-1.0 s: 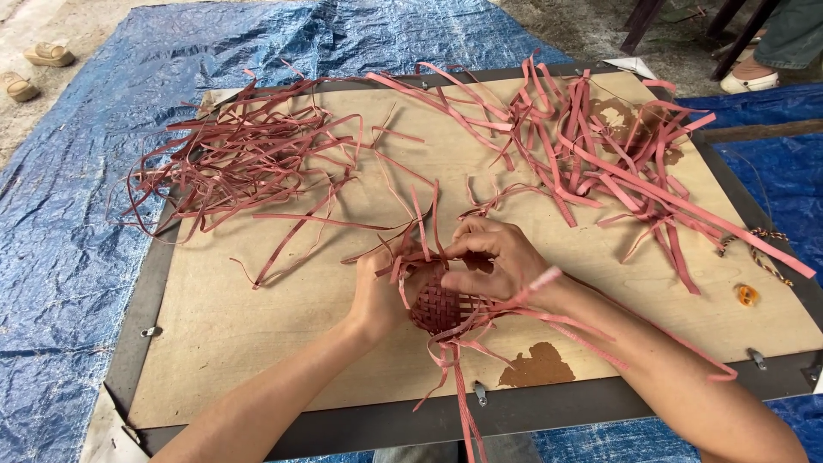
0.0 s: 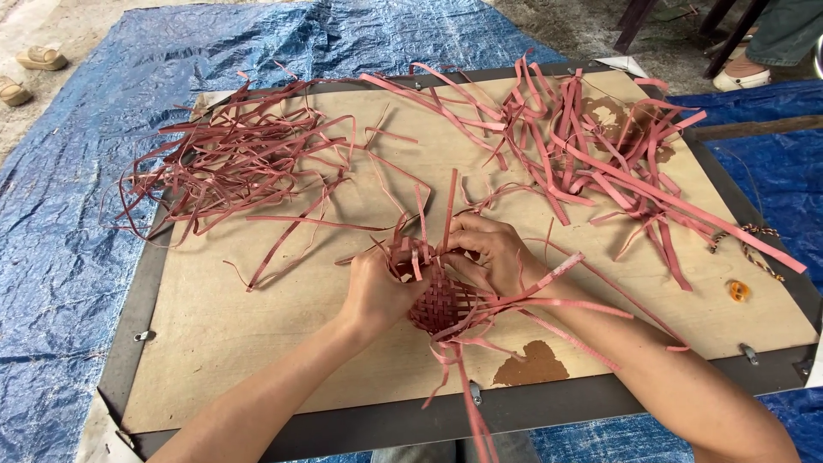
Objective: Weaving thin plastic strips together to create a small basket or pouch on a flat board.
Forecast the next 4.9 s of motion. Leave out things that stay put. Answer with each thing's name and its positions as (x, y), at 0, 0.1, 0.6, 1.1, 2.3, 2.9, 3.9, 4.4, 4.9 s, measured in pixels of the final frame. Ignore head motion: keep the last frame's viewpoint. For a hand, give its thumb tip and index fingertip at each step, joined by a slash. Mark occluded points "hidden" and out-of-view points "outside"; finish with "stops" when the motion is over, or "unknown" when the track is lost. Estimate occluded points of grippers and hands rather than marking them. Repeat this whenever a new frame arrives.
partly woven red basket: (438, 304) (439, 302) (433, 297) (435, 298) (434, 299) (417, 288) stops
left hand: (430, 270)/(419, 260) (422, 261)/(421, 256) (420, 255)/(412, 250) (414, 259)/(417, 254) (424, 260)/(416, 266) (390, 257)/(403, 249) (410, 254)/(402, 249) (410, 247)/(401, 242) (416, 241)/(396, 215)
right hand: (443, 257)/(441, 256) (445, 256)/(439, 253) (450, 267)/(444, 249) (444, 263)/(444, 249) (457, 263)/(453, 267) (536, 291)/(509, 293) (443, 270)/(440, 260) (424, 265)/(419, 252) (420, 256)/(432, 258)

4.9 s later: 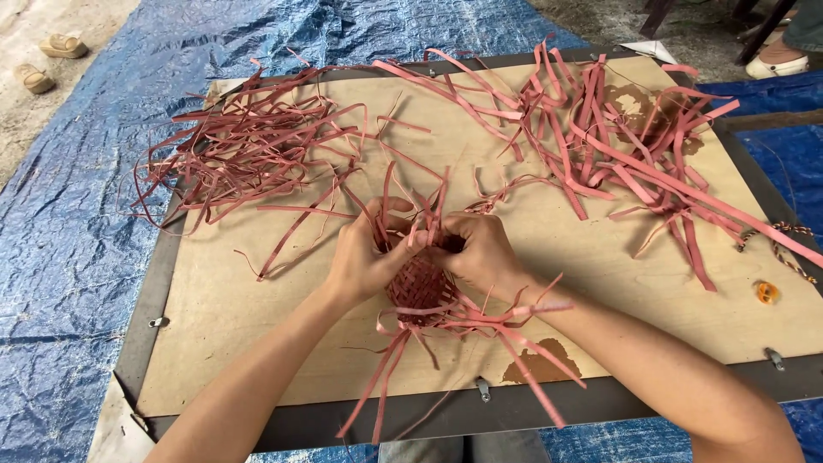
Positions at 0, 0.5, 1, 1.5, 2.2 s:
left hand: (424, 237)/(404, 210) (416, 251)/(399, 222) (414, 251)/(408, 237) (408, 254)/(404, 250) (413, 261)/(411, 262)
right hand: (428, 252)/(440, 254) (440, 243)/(452, 250) (443, 240)/(451, 250) (442, 247)/(459, 253) (441, 257)/(454, 260)

